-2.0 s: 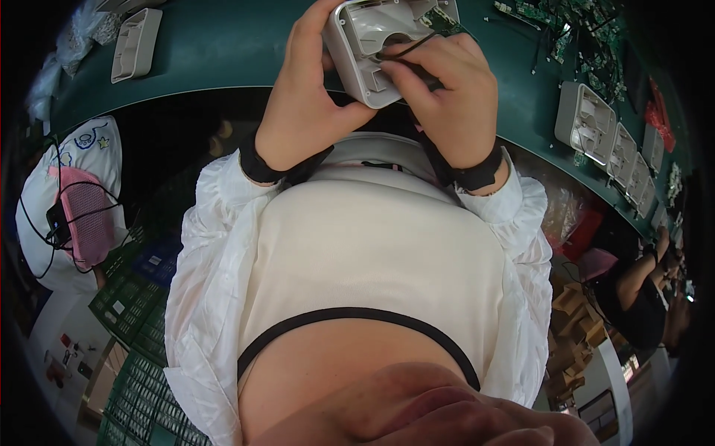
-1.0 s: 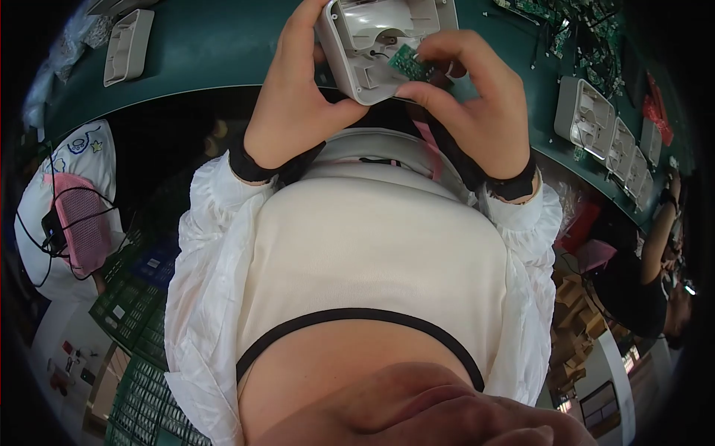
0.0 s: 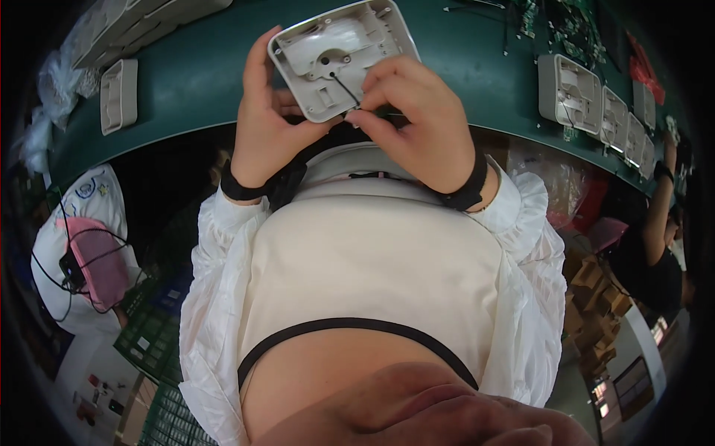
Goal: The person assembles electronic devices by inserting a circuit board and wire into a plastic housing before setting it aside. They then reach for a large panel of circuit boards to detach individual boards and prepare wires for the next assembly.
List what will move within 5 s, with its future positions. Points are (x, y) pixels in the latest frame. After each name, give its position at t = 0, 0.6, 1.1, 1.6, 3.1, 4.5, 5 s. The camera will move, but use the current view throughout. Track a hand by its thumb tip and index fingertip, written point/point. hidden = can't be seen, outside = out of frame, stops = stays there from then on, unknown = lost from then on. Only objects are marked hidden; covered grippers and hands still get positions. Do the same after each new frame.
white plastic housing: (342, 58) (371, 58) (496, 86) (501, 83) (549, 87) stops
small green circuit board with wire: (357, 116) (367, 125) (496, 140) (505, 135) hidden hidden hidden
white plastic housing: (118, 96) (118, 96) (118, 96) (121, 100) (282, 71) (289, 65) (288, 69)
small green circuit board with wire: hidden hidden hidden hidden hidden (356, 15) (326, 32)
left hand: (337, 117)/(281, 30) (306, 122)/(254, 44) (132, 122)/(92, 136) (133, 121)/(97, 135) (275, 109)/(238, 46) (286, 110)/(245, 49) (287, 117)/(245, 55)
right hand: (361, 123)/(361, 104) (379, 117)/(378, 105) (489, 132)/(497, 126) (499, 127)/(505, 123) (505, 47)/(517, 41) (340, 35)/(339, 26) (303, 74)/(301, 71)

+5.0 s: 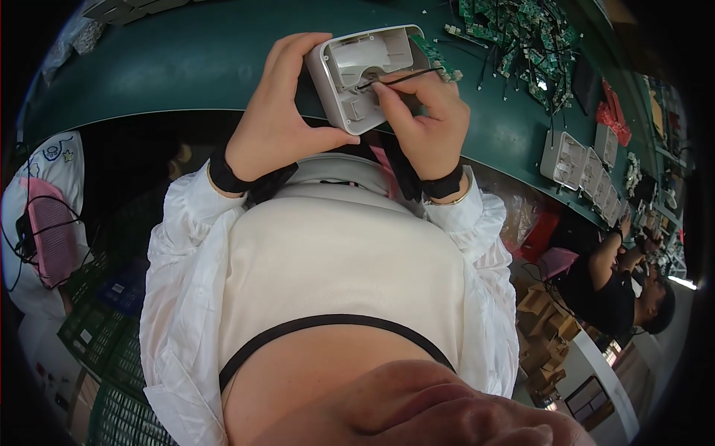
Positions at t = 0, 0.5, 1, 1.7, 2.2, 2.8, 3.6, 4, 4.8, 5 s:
white plastic housing: (369, 78) (370, 79) (367, 73) (371, 65) (380, 73) (370, 73) (525, 141) (530, 139) stops
small green circuit board with wire: (433, 58) (444, 62) (438, 71) (406, 117) (382, 128) (370, 132) (511, 174) (520, 174) (528, 176) (528, 176)
left hand: (348, 134)/(332, 38) (349, 137)/(328, 44) (341, 129)/(322, 39) (347, 120)/(336, 26) (350, 128)/(344, 30) (343, 131)/(333, 33) (359, 104)/(375, 35) (293, 80)/(294, 31) (276, 78)/(265, 37) (281, 82)/(274, 39)
right hand: (384, 91)/(386, 87) (391, 99)/(389, 86) (441, 94)/(437, 72) (411, 135)/(406, 111) (397, 143)/(391, 125) (382, 135)/(374, 118) (512, 182)/(511, 168) (517, 186)/(521, 163) (604, 97)/(604, 95) (600, 102)/(602, 102)

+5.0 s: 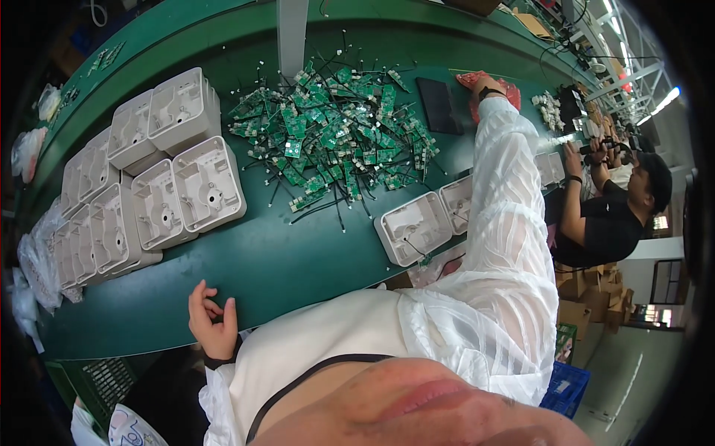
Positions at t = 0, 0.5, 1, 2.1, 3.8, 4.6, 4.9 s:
red bubble wrap bag: (488, 91) (491, 93) (507, 78) (485, 137) hidden (438, 262) (438, 275)
large green circuit board panel: hidden (512, 60) (555, 55) (497, 109) (370, 155) (164, 266) (152, 288)
left hand: (226, 302)/(202, 280) (227, 299)/(205, 277) (226, 296)/(204, 276) (427, 157)/(434, 141) (325, 186)/(357, 168) (172, 299)/(188, 260) (156, 326)/(164, 285)
right hand: (477, 91)/(479, 88) (522, 65)/(524, 68) (553, 79)/(558, 75) (552, 146)/(537, 135) unknown

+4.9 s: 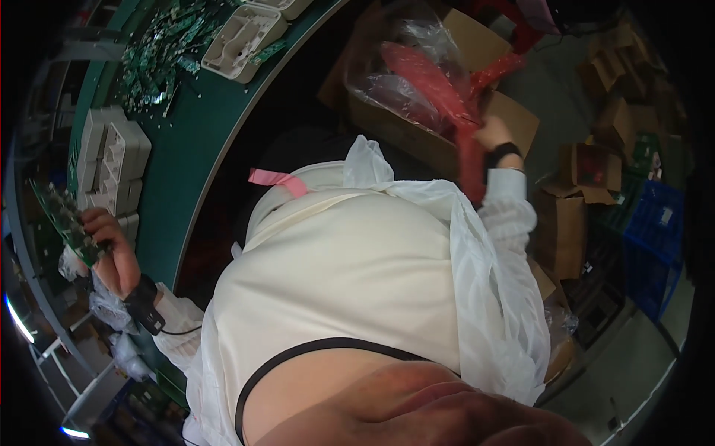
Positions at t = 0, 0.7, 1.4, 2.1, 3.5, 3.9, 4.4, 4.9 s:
red bubble wrap bag: (449, 95) (472, 90) (495, 86) (495, 86) hidden hidden hidden hidden
large green circuit board panel: (69, 223) (64, 191) (78, 266) (121, 183) (187, 162) (175, 160) (160, 178) (163, 187)
bunch of black wires: hidden hidden hidden hidden (209, 107) (228, 96) (242, 83) (204, 126)
left hand: (79, 245)/(79, 220) (78, 219)/(76, 203) (91, 286)/(87, 269) (106, 204)/(108, 187) (171, 171)/(158, 161) (212, 176)/(193, 157) (129, 213)/(126, 201) (164, 202)/(156, 186)
right hand: (474, 131)/(476, 123) outside (383, 26)/(384, 32) outside (217, 118)/(222, 117) (230, 110)/(236, 110) (237, 101)/(242, 98) (206, 144)/(212, 144)

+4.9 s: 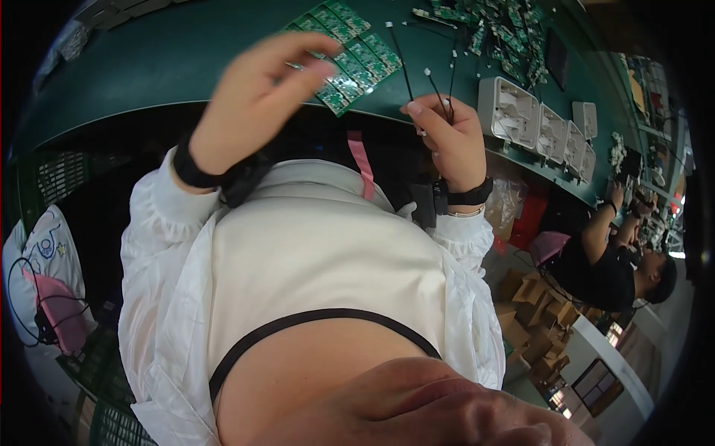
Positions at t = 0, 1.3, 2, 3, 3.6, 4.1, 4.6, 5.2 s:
large green circuit board panel: (341, 54) (341, 54) (332, 60) (335, 61) (365, 68) (369, 68) (364, 70) (359, 65)
bunch of black wires: (433, 98) (292, 68) (258, 86) (297, 101) (367, 39) (334, 80) (320, 136) (309, 134)
black wire with white connectors: hidden (343, 94) (451, 76) (419, 66) (392, 104) (452, 92) (389, 103) (343, 68)
left hand: (322, 69)/(326, 34) (307, 44)/(329, 58) (260, 75)/(266, 67) (293, 95)/(283, 93) (358, 47)/(349, 47) (328, 72)/(327, 65) (296, 119)/(305, 113) (299, 123)/(301, 116)
right hand: (414, 106)/(408, 106) (365, 125)/(364, 106) (436, 80)/(437, 73) (408, 84)/(413, 83) (366, 136)/(366, 129) (412, 101)/(416, 94) (393, 102)/(393, 95) (382, 90)/(379, 87)

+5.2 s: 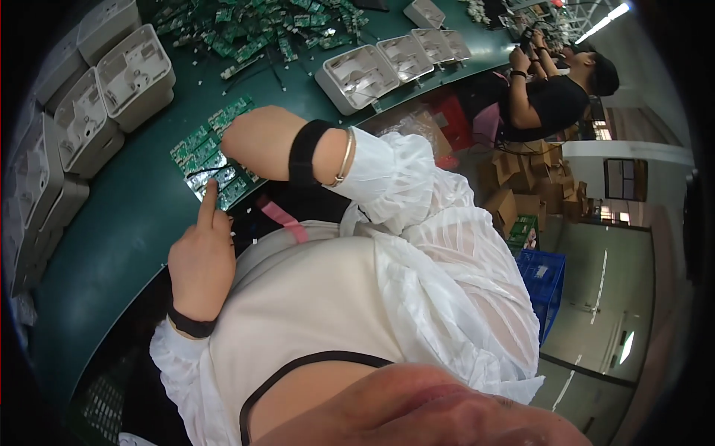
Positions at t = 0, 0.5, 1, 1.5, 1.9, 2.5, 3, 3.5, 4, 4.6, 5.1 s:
large green circuit board panel: (221, 154) (227, 153) (227, 153) (227, 153) (227, 153) (227, 153) (233, 149) (239, 144) (194, 168) stops
bunch of black wires: (235, 234) (206, 230) (191, 180) (171, 188) (171, 173) (227, 209) (238, 208) (241, 204) (142, 261) (140, 255) (139, 251)
black wire with white connectors: (212, 169) (211, 149) stops
black wire with white connectors: hidden hidden (236, 172) (237, 175) (272, 200) (301, 138) (298, 134) (250, 132) (193, 147) stops
black wire with white connectors: hidden hidden hidden hidden hidden hidden hidden hidden (202, 218) (235, 146) (210, 152)
left hand: (222, 233)/(219, 227) (204, 220)/(207, 213) (226, 171)/(224, 164) (241, 184)/(230, 184) (208, 161)/(221, 155) (224, 216)/(221, 199) (224, 224)/(217, 207) (221, 221)/(217, 205) (190, 232)/(187, 224) (157, 239)/(152, 228) (176, 231)/(171, 216)
right hand: (253, 154)/(250, 153) (265, 153)/(263, 143) (255, 194)/(240, 177) (261, 168)/(248, 144) (266, 206)/(258, 204) (260, 140)/(256, 134) (255, 140)/(249, 134) (247, 138)/(245, 131) (211, 223)/(205, 215) (212, 167)/(203, 163) (196, 166)/(190, 163)

